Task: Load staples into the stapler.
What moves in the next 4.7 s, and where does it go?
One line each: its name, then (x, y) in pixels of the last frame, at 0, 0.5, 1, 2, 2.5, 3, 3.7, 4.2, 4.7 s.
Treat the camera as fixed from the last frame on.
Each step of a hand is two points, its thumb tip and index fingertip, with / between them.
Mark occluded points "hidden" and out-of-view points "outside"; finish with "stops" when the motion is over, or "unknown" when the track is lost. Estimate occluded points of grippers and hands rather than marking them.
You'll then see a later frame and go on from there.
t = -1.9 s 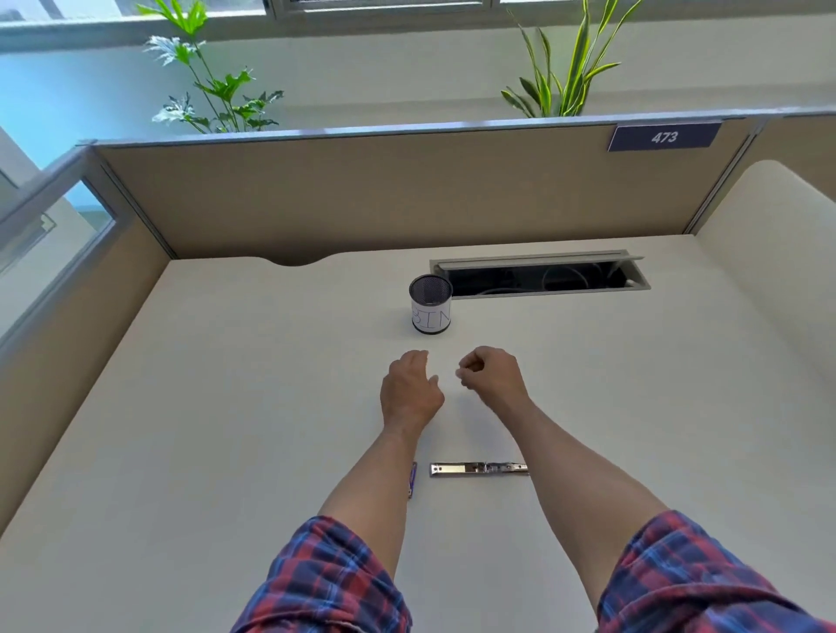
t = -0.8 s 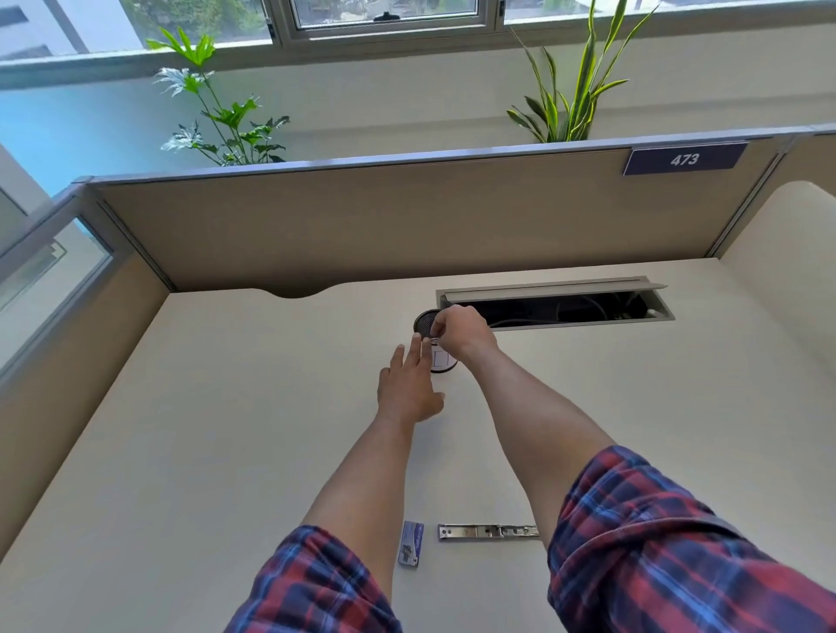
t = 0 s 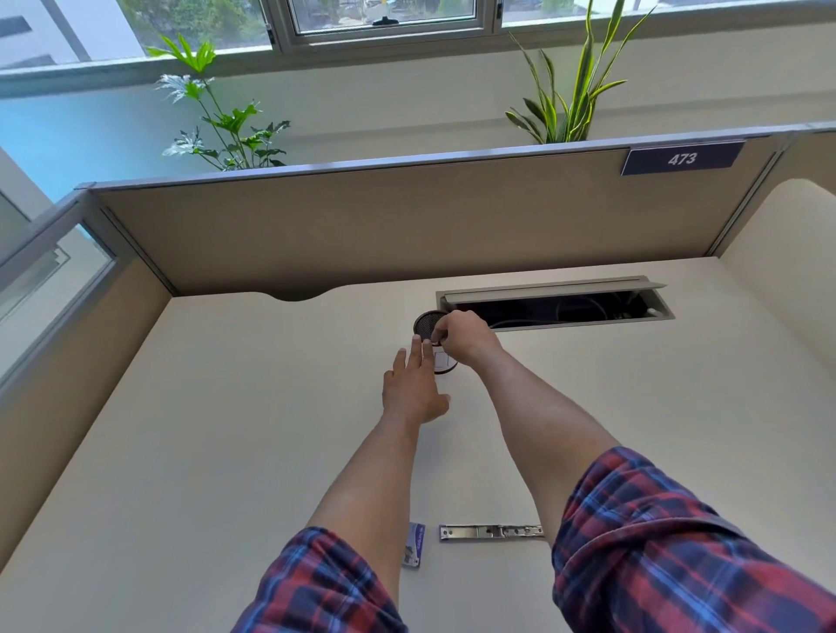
left hand: (446, 396)/(423, 342) (431, 428)/(422, 409) (420, 527)/(394, 503) (388, 575)/(394, 554) (405, 562)/(401, 547) (408, 556)/(408, 533) (411, 561)/(408, 539) (408, 560)/(406, 538) (405, 558)/(403, 536)
right hand: (452, 337)/(435, 343) (447, 402)/(447, 404) (434, 500)/(424, 487) (432, 559)/(415, 525) (427, 564)/(424, 530) (429, 571)/(432, 541) (430, 564)/(437, 533) (437, 553)/(440, 528) (458, 538)/(448, 523)

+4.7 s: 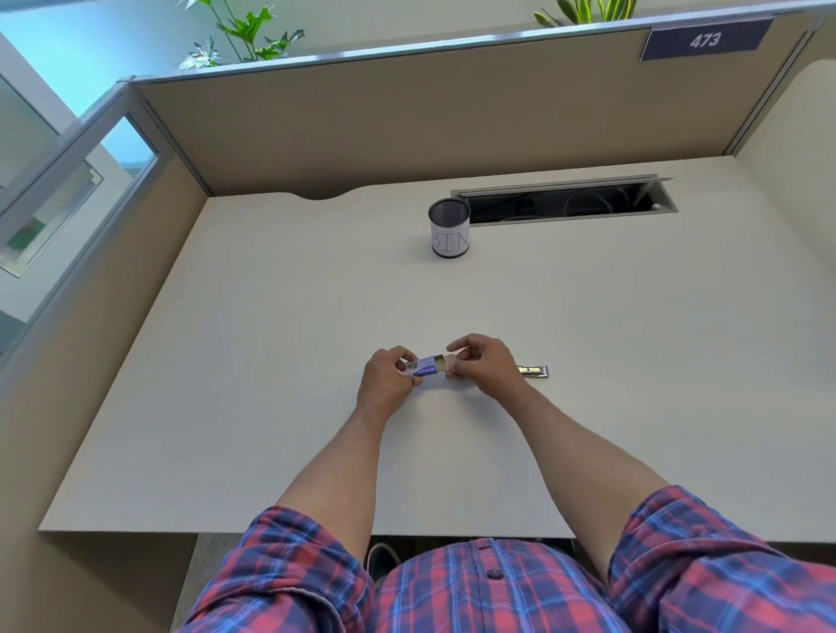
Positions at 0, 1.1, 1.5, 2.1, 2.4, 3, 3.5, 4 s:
right hand: (460, 368)/(452, 358) (450, 369)/(441, 367) (449, 371)/(448, 372) (453, 372)/(457, 379) (451, 368)/(446, 365) (450, 370)/(454, 373) (464, 360)/(462, 367) (480, 355)/(462, 356)

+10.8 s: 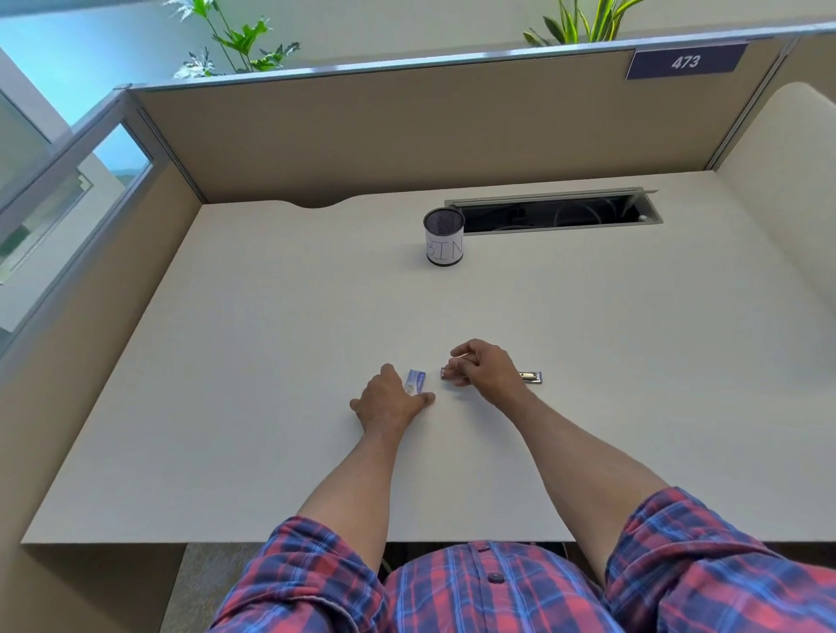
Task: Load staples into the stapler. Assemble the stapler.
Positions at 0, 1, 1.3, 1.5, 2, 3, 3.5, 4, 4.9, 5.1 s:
silver metal stapler: (525, 377) (476, 372) (493, 373) (499, 373) (506, 374) (497, 353) (492, 351) (491, 351) (476, 350) (479, 350)
small strip of staples: (451, 364) (487, 353) hidden hidden hidden (523, 339) (512, 341) (513, 342) (502, 345) (504, 343)
left hand: (431, 394)/(394, 386) (454, 379)/(445, 357) (472, 380)/(473, 360) (478, 379)/(481, 360) (471, 377)/(485, 369) (459, 374)/(492, 353) (456, 373)/(506, 338) (457, 376)/(495, 349) (490, 342)/(479, 362) (496, 340)/(480, 362)
right hand: (458, 363)/(456, 360) (485, 354)/(491, 356) (508, 352)/(516, 357) (516, 352)/(523, 358) (522, 356)/(524, 355) (521, 344)/(525, 339) (516, 348)/(514, 343) (518, 352)/(515, 345) (510, 356)/(503, 348) (510, 353)/(504, 345)

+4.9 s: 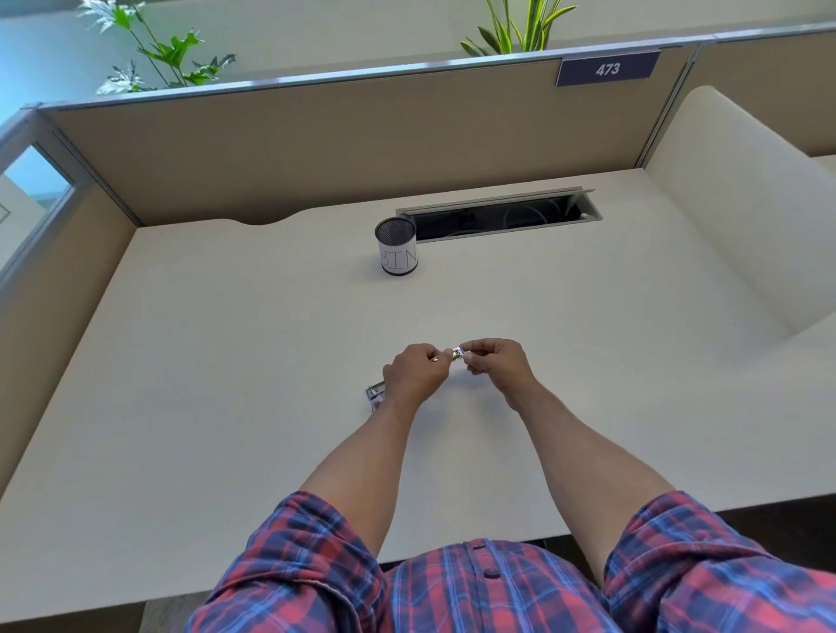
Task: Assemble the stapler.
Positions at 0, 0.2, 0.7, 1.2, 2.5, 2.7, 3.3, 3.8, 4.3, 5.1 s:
silver metal stapler: (436, 359) (440, 358) (451, 353) (383, 389) (446, 345) (448, 349) (376, 389) (379, 390) (452, 348) (450, 353)
small strip of staples: (462, 351) (464, 349) (461, 348) (461, 349) (459, 333) (457, 327) hidden hidden hidden hidden
left hand: (450, 349)/(441, 370) (455, 346)/(442, 370) (458, 347)/(454, 369) (450, 350)/(452, 366) (444, 350)/(458, 354) (443, 354)/(460, 358) (447, 358)/(447, 369) (455, 359)/(450, 369) (454, 356)/(452, 367) (447, 350)/(445, 352)
right hand: (471, 361)/(463, 354) (470, 358)/(464, 350) (468, 357)/(460, 350) (467, 357)/(461, 349) (462, 341)/(464, 333) (459, 338)/(457, 328) (455, 354)/(451, 352) (454, 358)/(451, 356) (455, 354)/(453, 352) (460, 346)/(453, 347)

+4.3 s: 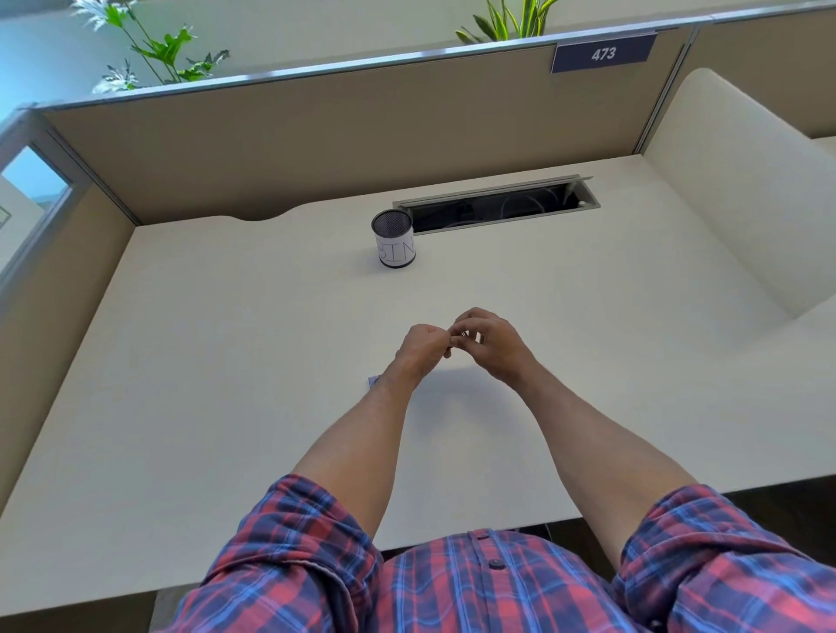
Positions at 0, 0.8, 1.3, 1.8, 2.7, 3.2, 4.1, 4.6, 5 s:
left hand: (452, 346)/(450, 356) (444, 340)/(443, 341) (452, 340)/(449, 345) (451, 352)/(447, 340) (445, 331)/(439, 336) (438, 332)/(440, 338) (449, 336)/(439, 334) (448, 336)/(438, 330) (436, 347)/(436, 337)
right hand: (453, 343)/(451, 342) (458, 336)/(451, 337) (464, 337)/(460, 336) (465, 335)/(461, 335) (464, 336)/(458, 336) (464, 335)/(459, 335) (470, 328)/(467, 329) (473, 317)/(468, 316) (495, 322)/(489, 314)

